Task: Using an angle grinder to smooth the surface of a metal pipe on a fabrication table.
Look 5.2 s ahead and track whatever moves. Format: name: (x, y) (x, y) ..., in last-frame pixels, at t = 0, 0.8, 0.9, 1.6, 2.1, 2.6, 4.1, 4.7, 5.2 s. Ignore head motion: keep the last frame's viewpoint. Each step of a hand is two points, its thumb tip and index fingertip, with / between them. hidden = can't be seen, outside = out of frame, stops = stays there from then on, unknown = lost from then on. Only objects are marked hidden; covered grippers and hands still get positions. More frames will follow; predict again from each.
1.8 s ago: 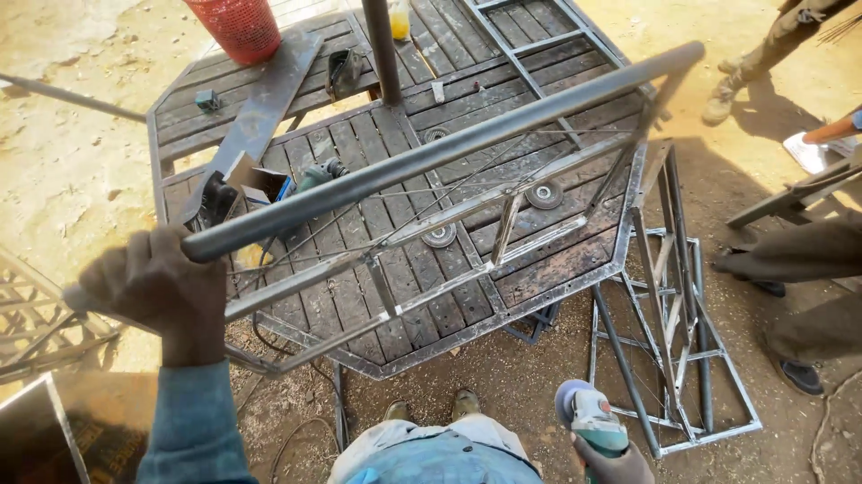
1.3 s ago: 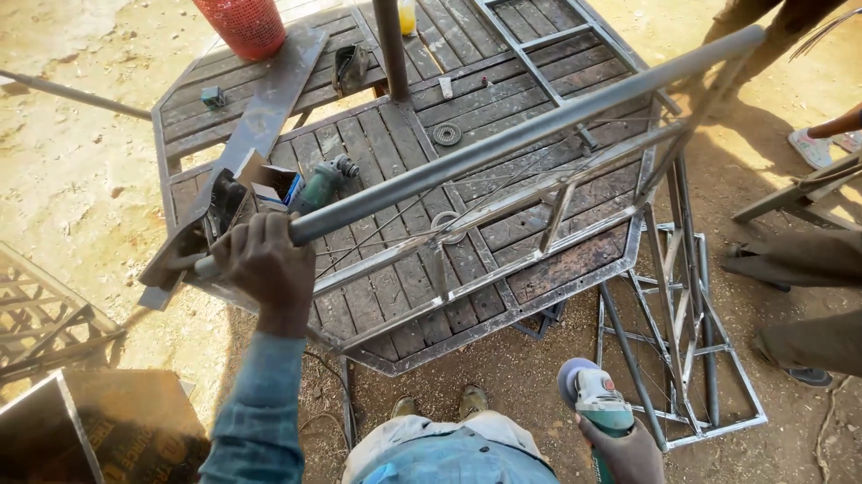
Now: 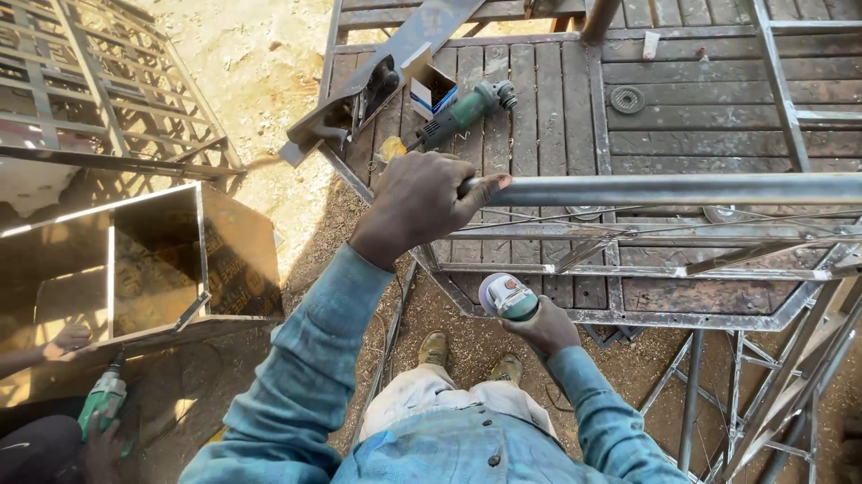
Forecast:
welded metal frame with round pipe rail: (653, 229) (583, 233) (585, 237) (576, 223) (578, 219) (576, 221) (577, 215) stops
green and silver angle grinder with sanding disc: (510, 298) (471, 280) (465, 284) (461, 269) stops
left hand: (499, 188)/(454, 210) (483, 221)/(456, 229) (481, 219)/(454, 226) (497, 208)/(458, 201) (500, 210)/(459, 190) (501, 207)/(460, 190) (503, 201)/(461, 184) stops
right hand: (496, 323)/(527, 313) (450, 296)/(491, 288) (444, 293)/(484, 285) (443, 289)/(478, 278) stops

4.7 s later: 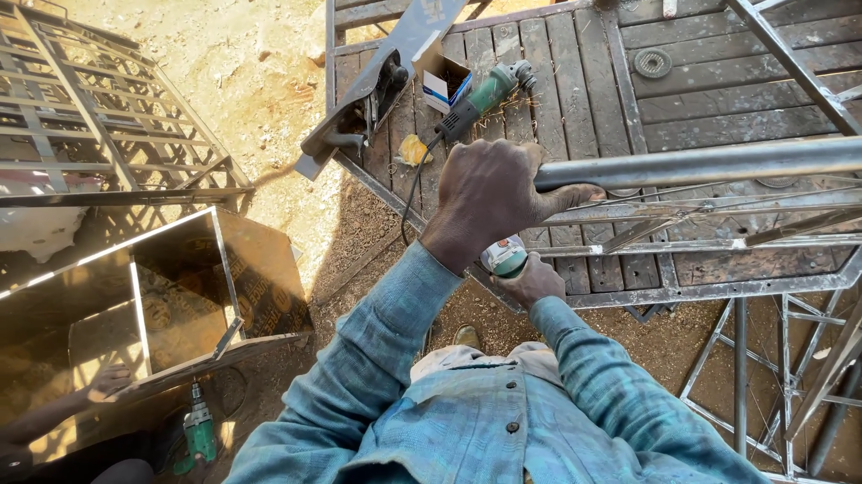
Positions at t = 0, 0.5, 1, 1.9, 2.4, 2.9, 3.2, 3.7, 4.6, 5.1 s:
green and silver angle grinder with sanding disc: (506, 258) (507, 261) (507, 264) (507, 262) (508, 261) (520, 258) (515, 259) (506, 260) (535, 254) (520, 256)
right hand: (493, 280)/(525, 268) (493, 285)/(525, 274) (490, 286)/(527, 276) (492, 281)/(527, 272) (491, 284)/(527, 273) (504, 278)/(541, 268) (499, 278)/(536, 265) (491, 282)/(525, 265) (517, 278)/(557, 265) (504, 279)/(544, 264)

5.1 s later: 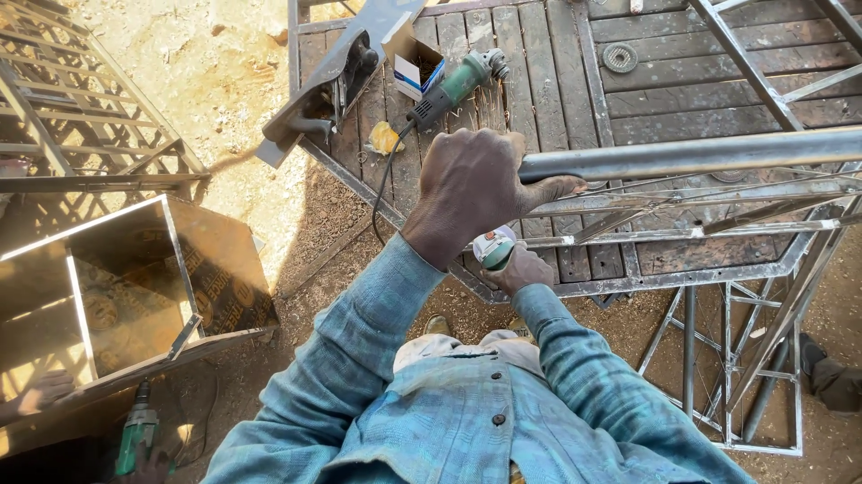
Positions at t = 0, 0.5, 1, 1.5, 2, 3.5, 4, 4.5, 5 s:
welded metal frame with round pipe rail: (663, 196) (673, 195) (673, 191) (675, 194) (677, 195) (705, 199) (715, 201) (732, 199) (744, 201)
green and silver angle grinder with sanding disc: (496, 249) (484, 252) (509, 247) (511, 248) (506, 251) (555, 261) (561, 255) (558, 266) (558, 255)
left hand: (575, 192)/(513, 174) (577, 189)/(514, 173) (575, 187)/(512, 172) (575, 186)/(513, 171) (577, 188)/(513, 171) (576, 202)/(519, 185) (580, 201)/(522, 183) (587, 197)/(527, 182) (591, 207)/(530, 187)
right hand: (480, 272)/(518, 257) (473, 271)/(511, 257) (498, 272)/(536, 259) (496, 271)/(536, 258) (493, 275)/(527, 262) (529, 260)/(548, 272) (536, 256)/(560, 268) (532, 268)/(558, 276) (536, 257)/(563, 267)

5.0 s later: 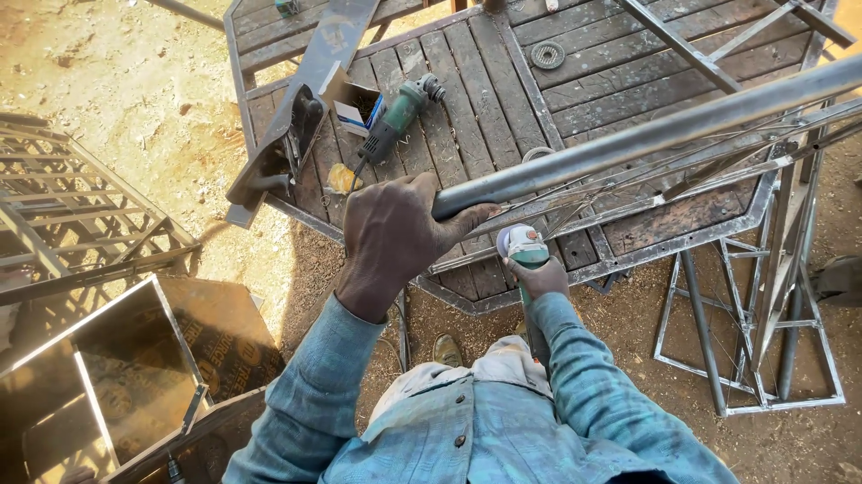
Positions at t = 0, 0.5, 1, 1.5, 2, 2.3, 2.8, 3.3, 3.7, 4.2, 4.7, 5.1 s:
welded metal frame with round pipe rail: (622, 181) (628, 177) (630, 179) (628, 180) (621, 176) (620, 176) (617, 177) (614, 180) (609, 181) (602, 185) (597, 185) (593, 185)
green and silver angle grinder with sanding disc: (527, 255) (527, 256) (529, 256) (528, 251) (514, 261) (533, 252) (493, 265) (540, 253) (496, 267) (519, 260) (489, 272) (497, 267)
right hand: (504, 262)/(536, 266) (505, 265)/(537, 270) (506, 262)/(537, 268) (503, 256)/(529, 263) (491, 270)/(510, 277) (511, 255)/(533, 263) (471, 273)/(488, 280) (523, 252)/(537, 265) (480, 273)/(494, 286) (502, 264)/(516, 275) (468, 281)/(486, 287) (479, 277)/(498, 281)

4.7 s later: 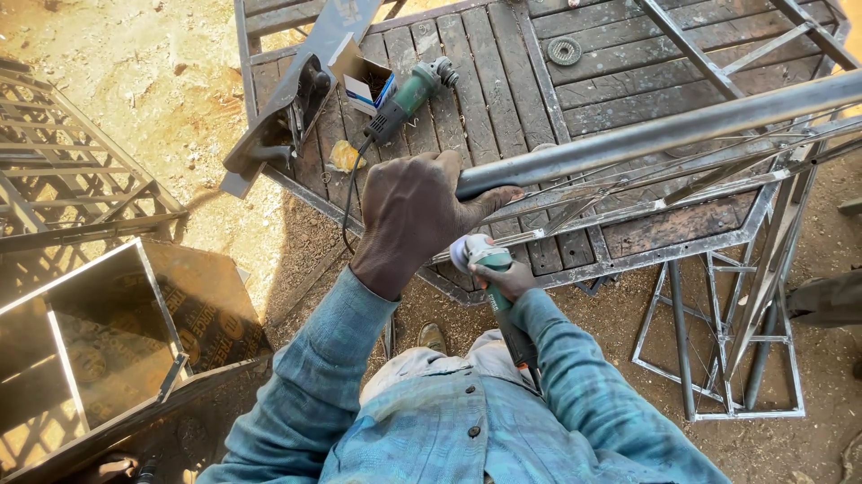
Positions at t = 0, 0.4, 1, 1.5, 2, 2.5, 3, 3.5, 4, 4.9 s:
welded metal frame with round pipe rail: (625, 179) (621, 179) (627, 181) (635, 184) (641, 172) (643, 172) (647, 171) (640, 176) (636, 170) (695, 161)
green and silver angle grinder with sanding disc: (489, 262) (497, 258) (488, 262) (527, 252) (530, 250) (531, 250) (534, 252) (540, 244) (575, 275) (622, 256)
left hand: (513, 200)/(459, 187) (511, 201)/(458, 189) (516, 207)/(461, 191) (519, 209)/(464, 196) (516, 202)/(464, 192) (513, 206)/(463, 194) (513, 208)/(462, 197) (515, 208)/(461, 198) (510, 185)/(460, 194) (511, 137)/(457, 176)
right hand: (468, 269)/(484, 276) (479, 266)/(496, 272) (467, 271)/(485, 276) (503, 256)/(522, 264) (504, 259)/(537, 266) (506, 258)/(536, 265) (509, 267)/(543, 271) (516, 259)/(557, 257) (546, 292)/(585, 296) (603, 277)/(638, 273)

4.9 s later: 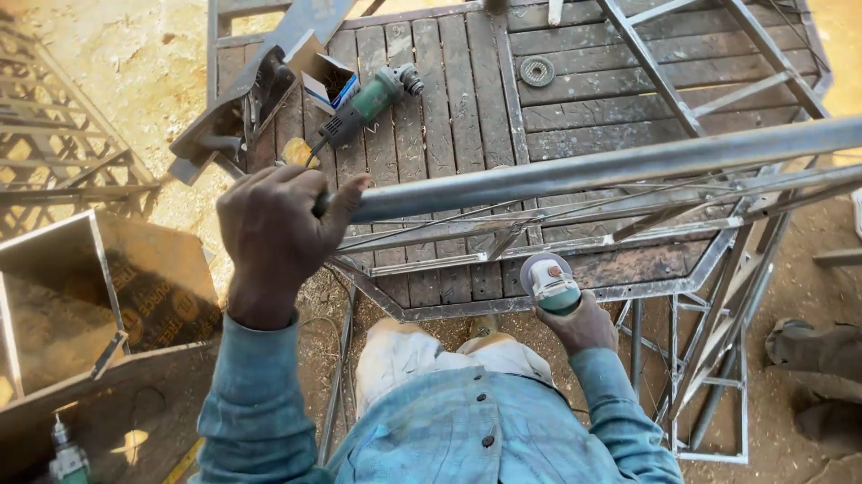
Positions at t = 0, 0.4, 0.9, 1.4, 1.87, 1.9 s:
welded metal frame with round pipe rail: (566, 212) (591, 189) (575, 195) stops
green and silver angle grinder with sanding disc: (552, 285) (551, 256) (529, 253) (525, 248) (543, 247) (540, 246)
left hand: (367, 182)/(318, 219) (350, 162)/(313, 222) (347, 175)/(318, 230) stops
right hand: (529, 307)/(570, 302) (537, 278)/(573, 268) (514, 280)/(554, 265) (517, 275)/(549, 256) (531, 271)/(565, 254) (529, 271)/(563, 253)

